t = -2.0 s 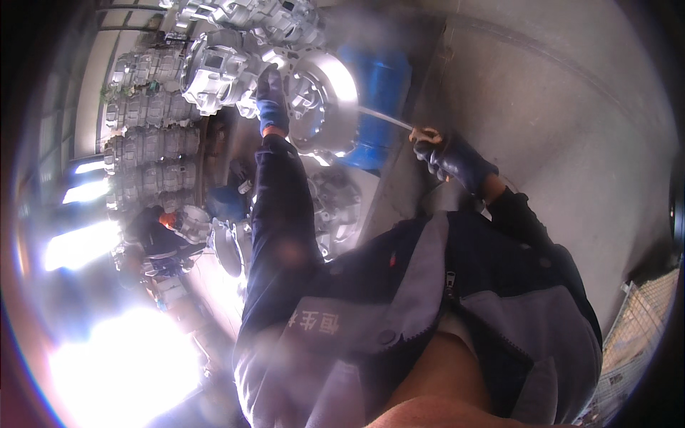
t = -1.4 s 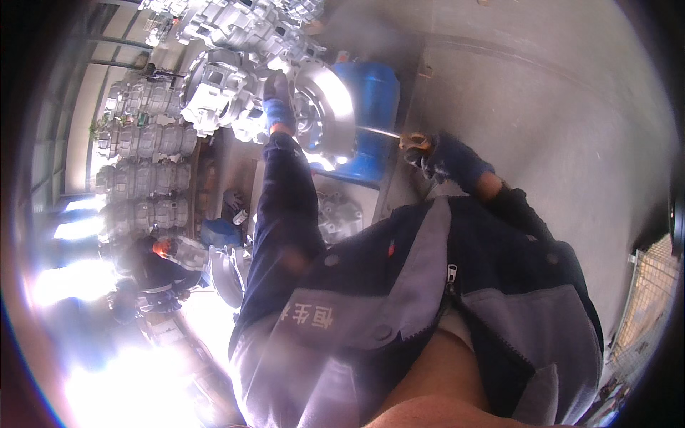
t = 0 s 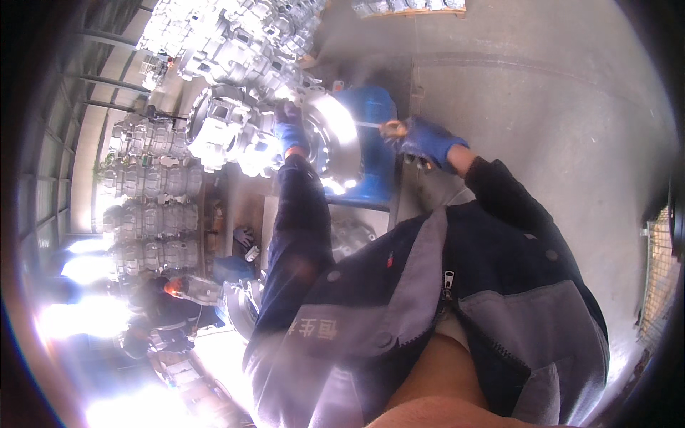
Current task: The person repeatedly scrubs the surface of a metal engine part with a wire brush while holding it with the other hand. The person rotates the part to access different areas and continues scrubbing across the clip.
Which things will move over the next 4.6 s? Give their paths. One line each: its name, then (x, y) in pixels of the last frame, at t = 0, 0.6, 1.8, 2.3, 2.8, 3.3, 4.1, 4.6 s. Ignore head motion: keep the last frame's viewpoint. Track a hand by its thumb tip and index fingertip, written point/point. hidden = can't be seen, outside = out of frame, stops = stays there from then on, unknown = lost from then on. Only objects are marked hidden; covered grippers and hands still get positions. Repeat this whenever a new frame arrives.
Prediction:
orange air blow gun with long metal nozzle: (393, 129) (399, 114) (393, 115) (384, 102) (382, 98) (383, 101) (391, 104) (395, 110)
left hand: (289, 104)/(287, 100) (286, 105)/(288, 99) (288, 106)/(287, 103) (292, 106)/(287, 105) (302, 110)/(289, 106) (299, 114)/(287, 109) (300, 116)/(288, 110) (295, 115)/(283, 109)
right hand: (389, 142)/(388, 137) (387, 130)/(390, 125) (383, 127)/(386, 128) (375, 110)/(374, 108) (382, 112)/(377, 106) (379, 111)/(377, 107) (387, 113)/(385, 112) (389, 119)/(387, 114)

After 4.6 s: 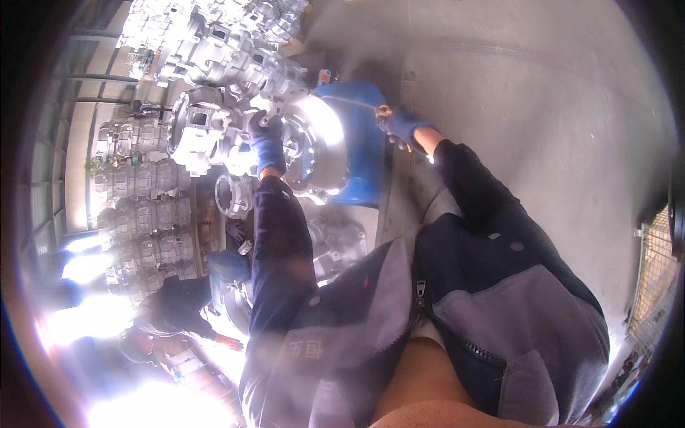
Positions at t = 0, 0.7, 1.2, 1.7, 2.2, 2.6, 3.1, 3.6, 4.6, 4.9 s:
orange air blow gun with long metal nozzle: (383, 111) (388, 121) (386, 121) (384, 123) (391, 129) (412, 165) (421, 194) (427, 207) (399, 148) (393, 124)
left hand: (276, 118)/(264, 112) (278, 116)/(264, 110) (277, 116)/(264, 111) (277, 116)/(263, 110) (275, 116)/(261, 111) (275, 114)/(260, 109) (279, 111)/(264, 106) (282, 112)/(266, 105) (259, 112)/(267, 105) (263, 113)/(267, 105)
right hand: (376, 122)/(374, 115) (381, 125)/(381, 128) (383, 133)/(379, 131) (378, 128)/(378, 127) (387, 139)/(386, 136) (409, 179)/(411, 175) (421, 206)/(416, 199) (427, 215)/(429, 203) (388, 168)/(387, 157) (383, 146)/(382, 139)

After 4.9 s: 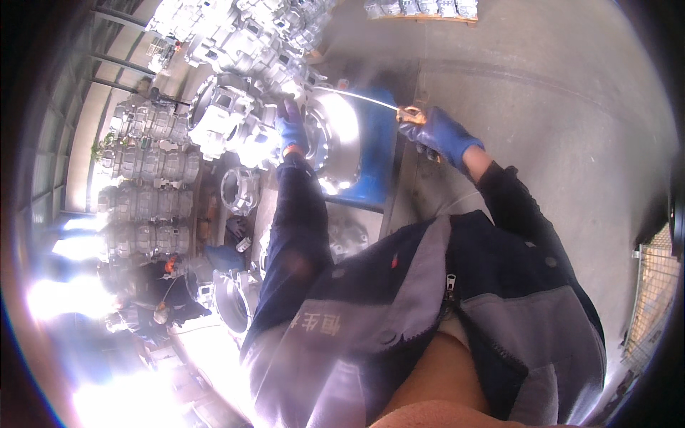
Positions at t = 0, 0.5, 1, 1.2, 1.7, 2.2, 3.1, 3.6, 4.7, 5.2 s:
orange air blow gun with long metal nozzle: (410, 114) (408, 114) (404, 113) (405, 110) (396, 101) (404, 99) (396, 106) (404, 114) (404, 125) (424, 159)
left hand: (288, 100)/(291, 96) (290, 102)/(291, 99) (291, 102)/(293, 99) (291, 101)/(292, 100) (304, 106)/(294, 102) (307, 108)/(293, 103) (304, 107)/(293, 102) (301, 111)/(290, 106) stops
right hand: (401, 132)/(399, 130) (396, 125)/(395, 125) (396, 122)/(396, 124) (396, 121)/(394, 119) (388, 113)/(390, 114) (394, 113)/(391, 108) (391, 115)/(389, 113) (397, 120)/(396, 119) (398, 133)/(397, 127) (421, 166)/(420, 164)

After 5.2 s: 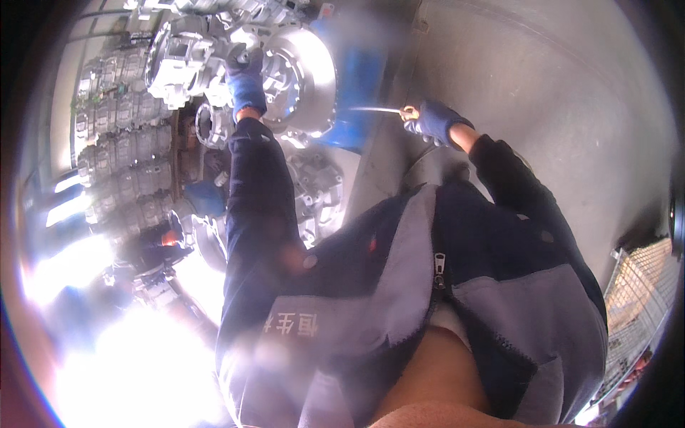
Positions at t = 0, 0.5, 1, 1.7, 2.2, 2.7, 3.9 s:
orange air blow gun with long metal nozzle: (408, 113) (423, 70) (493, 82) outside outside outside outside
silver bell-shaped metal housing: (289, 86) (288, 83) (289, 89) (305, 88) (308, 57) outside outside
left hand: (259, 51)/(243, 45) (240, 59)/(238, 53) (243, 86)/(241, 83) (269, 98)/(281, 97) (285, 53)/(293, 48) unknown
right hand: (402, 123)/(403, 117) (416, 78)/(422, 88) (486, 82)/(481, 83) outside outside outside outside

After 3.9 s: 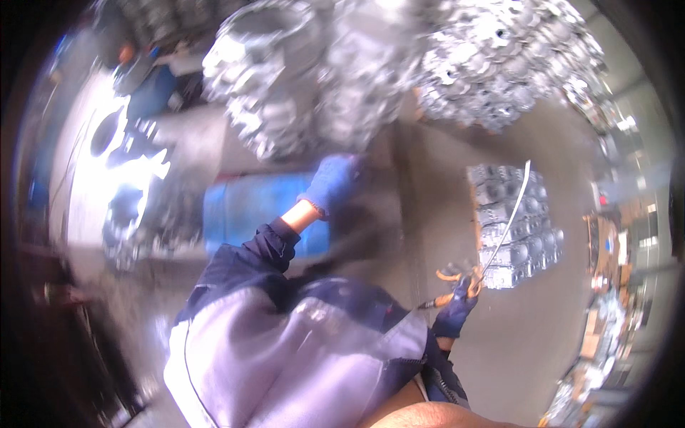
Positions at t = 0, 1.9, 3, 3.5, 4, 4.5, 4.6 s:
orange air blow gun with long metal nozzle: (474, 278) (282, 317) (272, 251) (291, 327) (287, 331) (263, 336) (266, 333)
silver round flanged metal housing: (134, 219) (162, 184) (260, 202) (251, 216) (251, 216) (272, 208) (270, 214)
left hand: (365, 171)/(368, 158) (144, 173)/(151, 172) (255, 236)/(261, 216) (193, 256)/(195, 244) (225, 249)/(229, 228) (260, 221)/(262, 205) (261, 229)/(261, 212)
right hand: (466, 279)/(469, 268) (267, 321)/(275, 310) (261, 257)/(282, 264) (276, 327)/(291, 336) (266, 328)/(280, 333) (256, 336)/(265, 343) (258, 332)/(268, 340)

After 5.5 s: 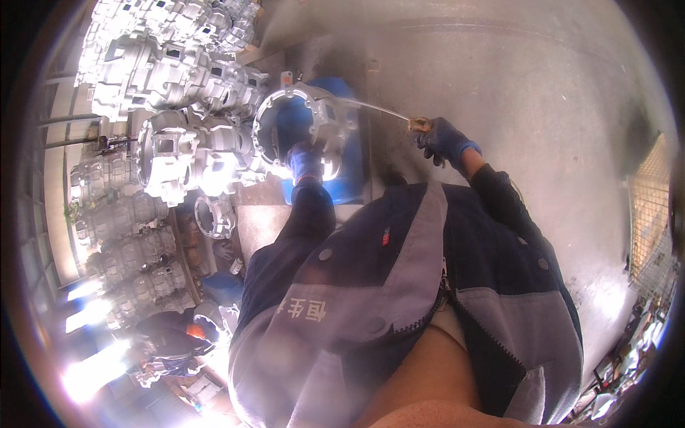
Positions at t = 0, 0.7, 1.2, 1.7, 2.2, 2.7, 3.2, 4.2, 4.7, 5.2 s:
orange air blow gun with long metal nozzle: (420, 125) (424, 140) (408, 121) (426, 154) (407, 150) (422, 132) (417, 144) (423, 164) (426, 156) (311, 136)
silver round flanged metal housing: (302, 131) (303, 131) (298, 140) (295, 143) (300, 135) (293, 139) (297, 146) (299, 148) (296, 156) (286, 161)
left hand: (325, 142)/(312, 148) (323, 142)/(310, 148) (322, 137)/(312, 148) (313, 155)/(301, 159) (324, 122)/(309, 125) (318, 110)/(304, 116) (317, 137)/(303, 141) (323, 136)/(314, 145) (276, 157)/(279, 152) (269, 208)/(267, 202)
right hand: (413, 141)/(410, 133) (418, 153)/(409, 143) (412, 133)/(411, 121) (422, 173)/(415, 165) (403, 160)/(403, 154) (421, 148)/(424, 144) (421, 158)/(416, 149) (416, 175)/(413, 170) (422, 170)/(428, 155) (317, 144)/(327, 132)

